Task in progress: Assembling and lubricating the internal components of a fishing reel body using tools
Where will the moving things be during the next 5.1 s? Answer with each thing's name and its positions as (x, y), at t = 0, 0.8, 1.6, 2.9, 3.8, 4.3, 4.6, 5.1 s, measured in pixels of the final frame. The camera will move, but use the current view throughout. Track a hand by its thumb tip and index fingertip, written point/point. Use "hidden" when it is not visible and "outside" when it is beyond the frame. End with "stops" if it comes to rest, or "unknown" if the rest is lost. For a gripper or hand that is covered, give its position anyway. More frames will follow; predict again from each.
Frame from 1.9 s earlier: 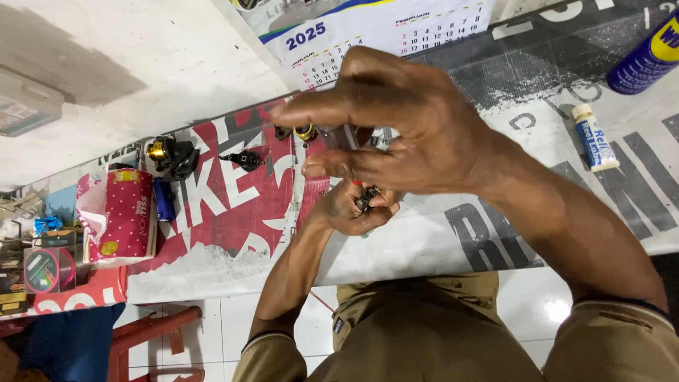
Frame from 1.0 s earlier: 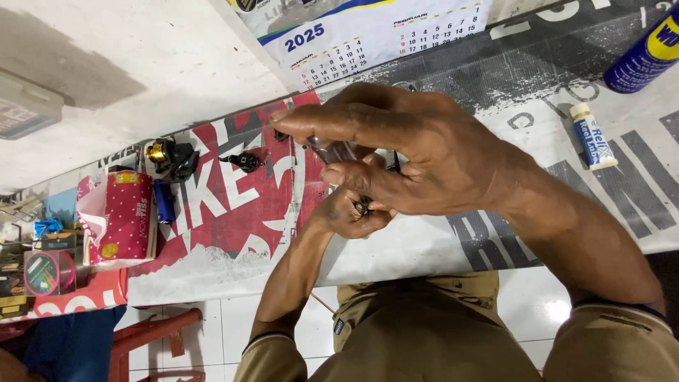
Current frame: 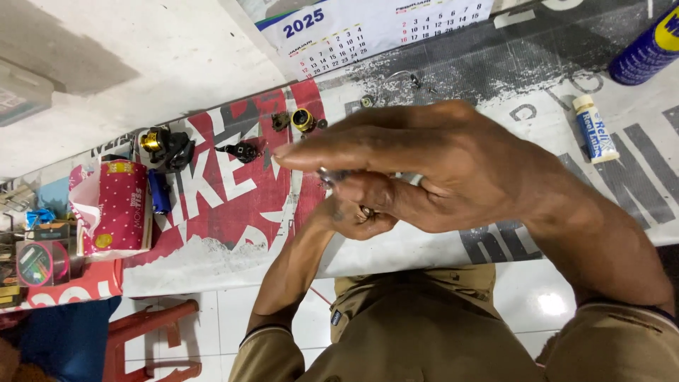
screwdriver with clear handle and red collar: (334, 177) (479, 229) (419, 220) (388, 206) (384, 214) (380, 215) (378, 216) (388, 211)
small metal reel part: (367, 212) hidden hidden (345, 209) (351, 211) (345, 215) stops
left hand: (392, 218)/(389, 221) (412, 186)/(455, 194) (367, 214)/(383, 195) (341, 230)/(362, 173) (342, 203)/(363, 158) (339, 237)/(332, 203) (331, 224)/(322, 204) (336, 232)/(328, 207)
right hand: (345, 191)/(304, 155) (527, 274)/(488, 221) (425, 231)/(409, 213) (390, 213)/(373, 202) (359, 219)/(353, 201) (354, 222)/(349, 207) (356, 223)/(346, 206) (357, 218)/(344, 207)

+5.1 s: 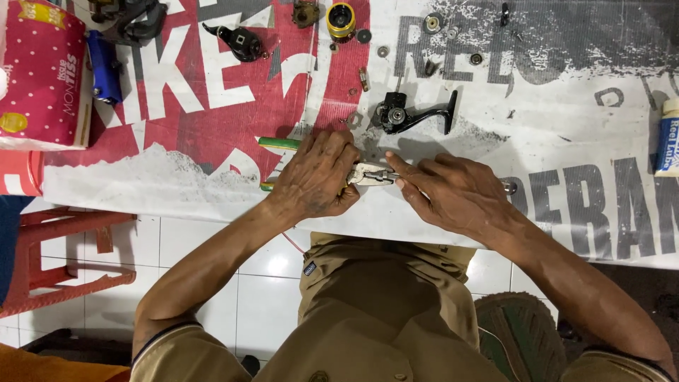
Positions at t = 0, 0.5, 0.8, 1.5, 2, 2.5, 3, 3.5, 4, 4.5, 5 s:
screwdriver with clear handle and red collar: (446, 185) (443, 185) (442, 185) (439, 185) (436, 188) (424, 187) (416, 180) (414, 179) (411, 177) (413, 180) (420, 184)
pliers with green and yellow handles: (339, 172) (338, 173) (338, 173) (337, 174) (333, 175) (330, 176) (329, 176) (326, 173) (328, 173) (327, 177) (324, 176)
left hand: (354, 186)/(354, 154) (355, 192)/(359, 154) (355, 193)/(362, 152) (347, 199)/(353, 155) (370, 191)/(352, 165) (369, 186)/(349, 167) (366, 188)/(350, 163) (380, 207)/(349, 162) (350, 185)/(334, 144) (351, 185)/(332, 154) (354, 181)/(339, 148)
right hand: (403, 183)/(385, 163) (404, 185)/(386, 164) (411, 185)/(381, 172) (406, 186)/(375, 175) (402, 188)/(372, 174) (396, 187)/(378, 169) (388, 182)/(375, 190) (388, 182)/(374, 189) (387, 181)/(372, 185) (386, 182)/(376, 190) (394, 184)/(384, 162)

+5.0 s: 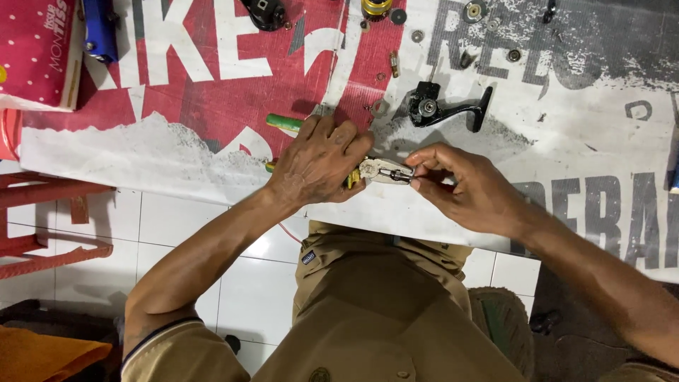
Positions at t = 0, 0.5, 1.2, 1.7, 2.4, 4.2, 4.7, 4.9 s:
right hand: (420, 182)/(411, 157) (455, 206)/(471, 171) (463, 201)/(449, 178) (469, 199)/(456, 180) (465, 197)/(454, 179) (457, 205)/(446, 182) (470, 187)/(448, 177) (460, 202)/(445, 181)

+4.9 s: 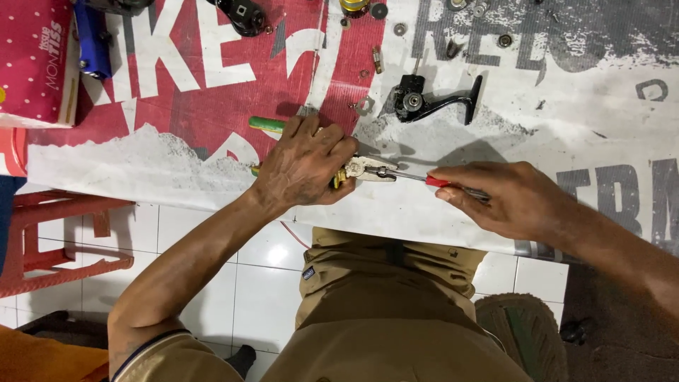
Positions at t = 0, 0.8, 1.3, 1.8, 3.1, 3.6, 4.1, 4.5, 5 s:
screwdriver with clear handle and red collar: (441, 184) (438, 182) (434, 180) (436, 184) (436, 185) (433, 184) (439, 190) (417, 189) (419, 194)
pliers with green and yellow handles: (334, 164) (334, 165) (333, 166) (331, 165) (331, 165) (331, 168) (329, 168) (313, 161) (307, 157)
small metal reel part: (382, 172) (381, 171) (379, 173) (378, 173) (378, 172) (377, 175) (375, 177) (354, 168) (343, 163)
left hand: (355, 171)/(344, 147) (355, 172)/(345, 146) (353, 171)/(342, 148) (354, 174)/(342, 147) (353, 172)/(342, 147) (352, 174)/(339, 148) (349, 176)/(337, 151) (336, 166)/(323, 135) (328, 165)/(316, 133)
right hand: (453, 201)/(435, 180) (470, 183)/(437, 176) (449, 180)/(438, 169) (444, 196)/(430, 188) (447, 198)/(433, 187) (454, 192)/(439, 177) (454, 213)/(450, 178) (485, 214)/(428, 180) (426, 216)/(417, 198)

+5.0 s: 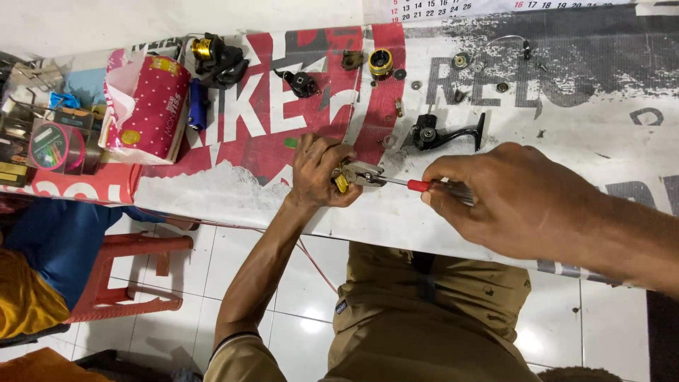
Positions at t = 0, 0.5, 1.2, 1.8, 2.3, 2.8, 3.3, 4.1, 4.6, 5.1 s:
screwdriver with clear handle and red collar: (426, 187) (396, 182) (378, 181) (369, 180) (350, 186) (345, 200) (387, 204) (372, 208) (366, 205) (366, 218)
pliers with green and yellow handles: (342, 172) (330, 170) (323, 170) (320, 173) (312, 173) (307, 180) stops
small metal reel part: (370, 177) (352, 175) (342, 176) (336, 178) (327, 179) (322, 189) (328, 186) (323, 187) (323, 190) (322, 193)
left hand: (358, 177)/(349, 155) (350, 184)/(336, 152) (339, 184)/(329, 157) (335, 186)/(327, 157) (326, 190)/(323, 157) (321, 199)/(321, 162) stops
right hand: (431, 200)/(426, 193) (467, 189)/(409, 171) (382, 187)/(403, 196) (388, 188)/(415, 189) (366, 216)/(337, 141) (380, 228)/(361, 212) (443, 191)/(398, 182) (419, 230)/(431, 206) (397, 232)/(409, 198) (401, 239)/(408, 220)

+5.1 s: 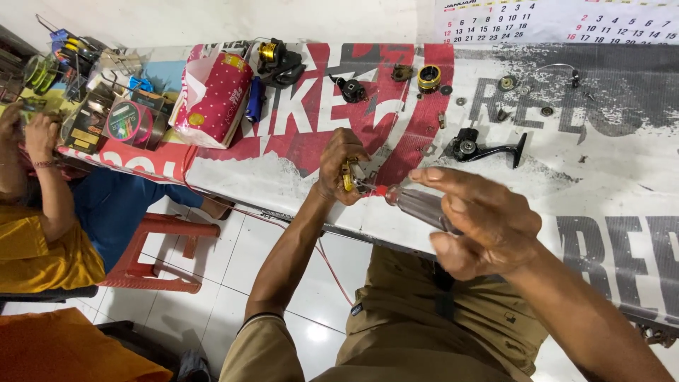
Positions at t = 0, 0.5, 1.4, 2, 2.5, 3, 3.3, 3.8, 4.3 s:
screwdriver with clear handle and red collar: (411, 202) (412, 198) (410, 201) (414, 199) (417, 196) (506, 215) (504, 214) (500, 214) (507, 221)
pliers with green and yellow handles: (350, 175) (349, 174) (350, 175) (348, 174) (347, 175) (411, 180) stops
small metal reel part: (362, 188) (358, 184) (360, 186) (357, 183) (355, 185) (444, 193) (452, 196) stops
left hand: (364, 191)/(367, 160) (363, 187)/(363, 157) (366, 189)/(365, 160) (364, 187)/(364, 158) (361, 186)/(363, 159) (418, 190)/(423, 169) (430, 193)/(428, 173) stops
right hand: (439, 227)/(452, 204) (458, 203)/(434, 191) (426, 226)/(447, 210) (422, 219)/(457, 190) (446, 216)/(458, 180) (597, 216)/(537, 229) (529, 230)/(510, 212) (520, 230)/(499, 212) (516, 231)/(501, 221)

